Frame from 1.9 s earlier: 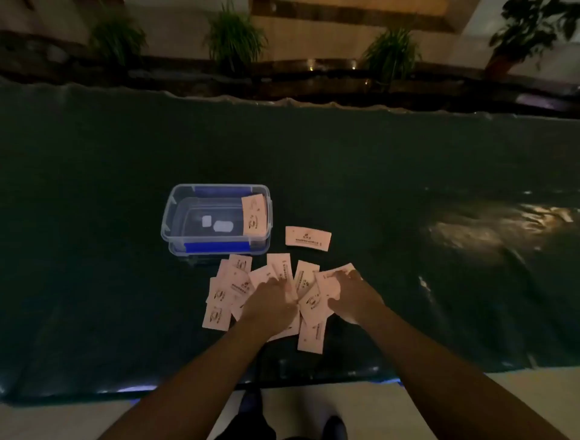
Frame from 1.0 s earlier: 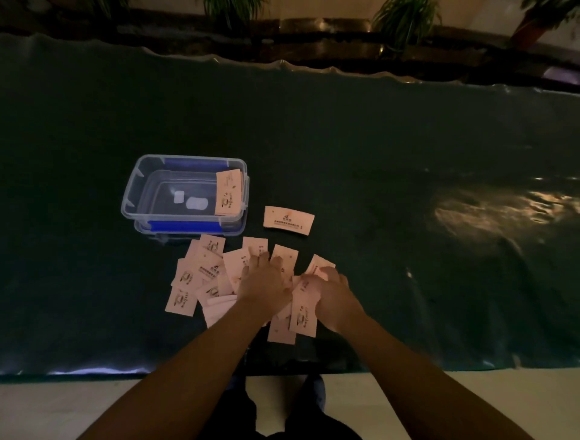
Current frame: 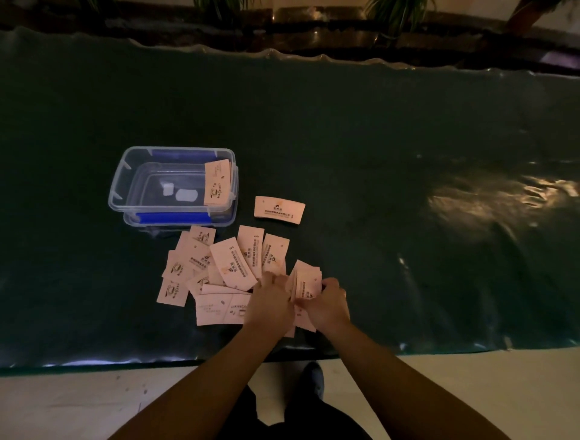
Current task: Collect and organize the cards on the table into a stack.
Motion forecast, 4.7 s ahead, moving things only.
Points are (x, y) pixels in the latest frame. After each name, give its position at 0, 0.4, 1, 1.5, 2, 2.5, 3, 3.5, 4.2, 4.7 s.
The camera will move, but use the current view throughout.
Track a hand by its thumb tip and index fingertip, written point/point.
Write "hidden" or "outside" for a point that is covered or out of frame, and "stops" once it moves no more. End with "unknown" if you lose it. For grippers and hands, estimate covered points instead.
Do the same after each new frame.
stack of pink cards: (305, 289) (304, 301) (316, 307) (346, 295) (321, 290) (303, 297) (326, 294) (298, 272) (296, 268) (304, 274)
few overlapping pink cards: (223, 307) (223, 307) (223, 307) (223, 307) (223, 307) (223, 307) (223, 307) (223, 307) (223, 307) (246, 321)
left hand: (294, 297)/(287, 277) (292, 312)/(295, 305) (298, 323)/(289, 305) (323, 326)/(309, 284) (296, 317)/(281, 282) (289, 314)/(289, 292) (280, 279)/(275, 245) (280, 275)/(285, 256) (242, 293)/(234, 272) (243, 317)/(217, 301)
right hand: (296, 302)/(320, 285) (298, 296)/(319, 287) (325, 308)/(325, 299) (353, 296)/(348, 287) (329, 286)/(316, 272) (314, 310)/(292, 277) (325, 293)/(323, 276) (299, 277)/(294, 272) (300, 264)/(300, 261) (307, 270)/(308, 264)

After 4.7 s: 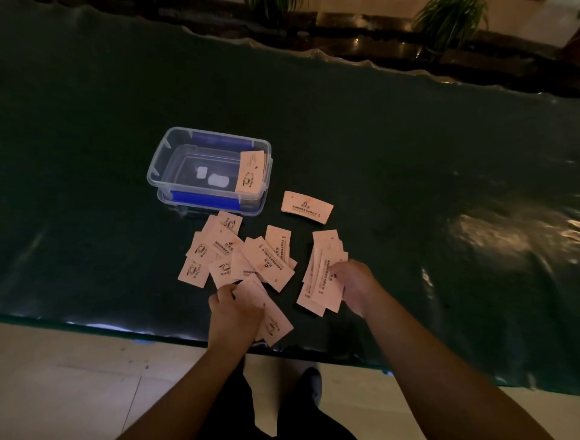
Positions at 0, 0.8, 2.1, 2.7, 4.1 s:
stack of pink cards: (324, 274) (296, 297) (334, 306) (338, 287) (274, 257)
pink card with text: (278, 244) (278, 244) hidden (310, 232) hidden
left hand: (258, 307)/(236, 287) (277, 290)/(270, 274) (299, 271)/(314, 240) (296, 236)/(294, 229) (267, 282)/(258, 268)
right hand: (328, 270)/(329, 265) (297, 291)/(296, 279) (333, 301)/(337, 284) (343, 284)/(340, 271) (268, 258)/(274, 236)

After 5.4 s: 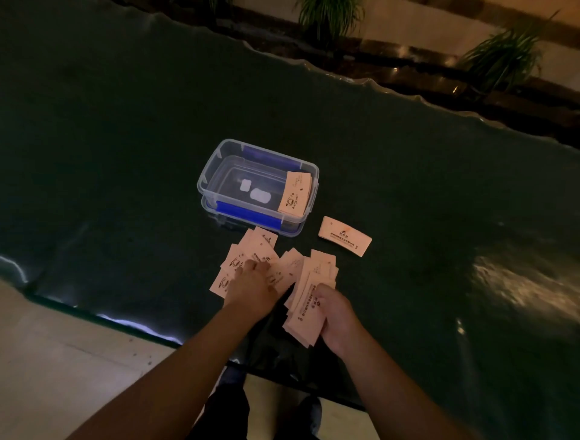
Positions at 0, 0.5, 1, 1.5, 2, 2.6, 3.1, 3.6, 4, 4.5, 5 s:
stack of pink cards: (311, 298) (297, 288) (297, 286) (277, 273) (284, 280) (285, 298) (268, 314) (313, 311) (340, 307) (325, 295) (313, 290)
pink card with cup logo: (222, 284) (222, 284) (222, 284) (222, 284) (229, 293) (237, 304) hidden hidden hidden hidden hidden
pink card with cup logo: (266, 238) (266, 238) (266, 238) (266, 238) (266, 238) (266, 238) (266, 238) (289, 262) (307, 264) (296, 273) hidden
left hand: (275, 287)/(268, 263) (278, 284)/(283, 286) (265, 294)/(274, 283) (259, 275)/(258, 270) (235, 272)/(222, 250) (225, 285)/(225, 286) (252, 320)/(258, 312) (280, 285)/(276, 273) (306, 293)/(288, 258) (292, 282)/(286, 262) (313, 308)/(309, 296)
right hand: (313, 297)/(309, 284) (294, 283)/(305, 272) (290, 282)/(302, 268) (271, 271)/(283, 255) (275, 276)/(291, 260) (282, 289)/(284, 272) (267, 303)/(272, 284) (312, 299)/(316, 285) (338, 296)/(340, 285) (319, 293)/(326, 275) (309, 283)/(322, 266)

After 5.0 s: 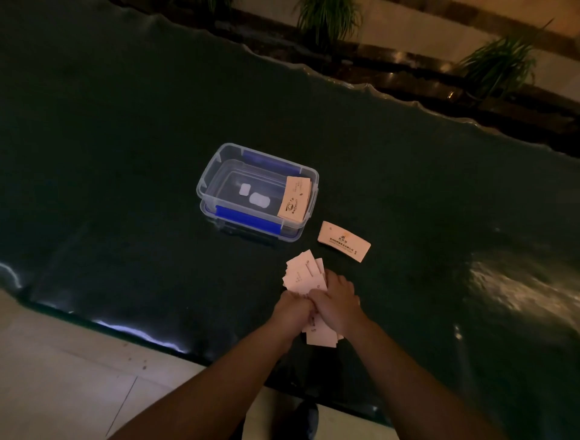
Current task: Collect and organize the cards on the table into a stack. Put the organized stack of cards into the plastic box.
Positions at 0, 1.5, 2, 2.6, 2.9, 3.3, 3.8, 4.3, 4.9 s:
stack of pink cards: (312, 296) (325, 267) (350, 238) (354, 238) (355, 235) (356, 237) (364, 241) (361, 240) (358, 253)
left hand: (312, 314)/(308, 302) (329, 287)/(326, 245) (360, 249)/(350, 227) (368, 238)/(348, 252) (355, 230)/(332, 231) (355, 223)/(319, 208) (361, 224)/(320, 220) (362, 225)/(317, 219) (367, 245)/(342, 247)
right hand: (309, 289)/(321, 271) (325, 282)/(333, 244) (385, 250)/(400, 250) (368, 238)/(381, 238) (366, 240)/(379, 242) (368, 238)/(381, 240) (374, 239)/(379, 240) (373, 239)/(374, 239) (372, 257)/(376, 252)

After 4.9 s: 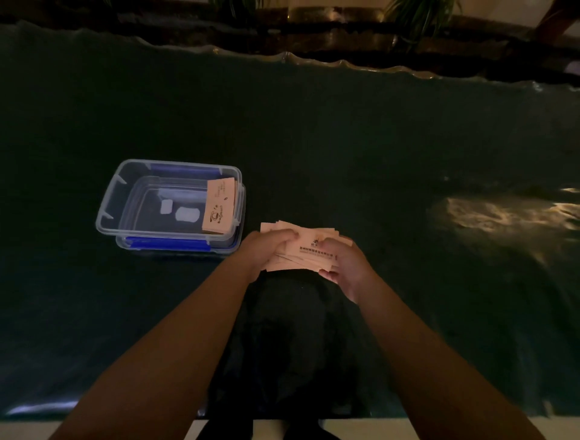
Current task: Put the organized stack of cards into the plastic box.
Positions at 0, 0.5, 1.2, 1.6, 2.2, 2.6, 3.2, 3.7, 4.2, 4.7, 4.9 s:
stack of pink cards: (303, 247) (313, 265) (288, 265) (278, 273) (273, 272) (272, 275) (276, 273) (270, 266) (279, 282) (279, 288) (278, 287)
left hand: (305, 238)/(287, 243) (305, 263)/(280, 204) (288, 308)/(286, 246) (287, 313)/(267, 237) (286, 302)/(274, 251) (285, 304)/(273, 253) (284, 307)/(274, 254) (279, 302)/(265, 254) (268, 314)/(256, 261) (267, 317)/(251, 258) (267, 315)/(251, 258)
right hand: (317, 247)/(323, 239) (320, 286)/(321, 261) (279, 308)/(286, 249) (276, 313)/(284, 247) (261, 313)/(286, 241) (260, 313)/(284, 240) (274, 311)/(277, 257) (277, 314)/(298, 258) (290, 320)/(307, 257) (290, 316)/(313, 260) (291, 314)/(308, 266)

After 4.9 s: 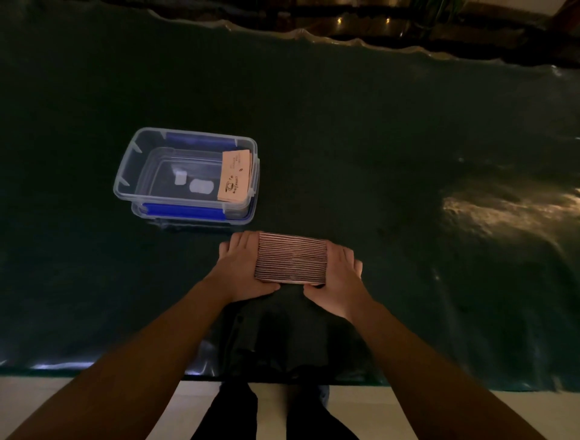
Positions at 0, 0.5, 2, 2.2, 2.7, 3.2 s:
stack of pink cards: (291, 259) (291, 257) (218, 186) (191, 158) (181, 165) (195, 172)
left hand: (280, 285)/(264, 230) (282, 279)/(265, 231) (224, 185)/(218, 168) (190, 153)/(192, 147) (177, 150)/(183, 153) (193, 156)/(198, 166)
right hand: (304, 285)/(321, 240) (304, 280)/(318, 239) (228, 195)/(247, 169) (198, 162)/(209, 144) (182, 158)/(190, 161) (192, 165)/(205, 171)

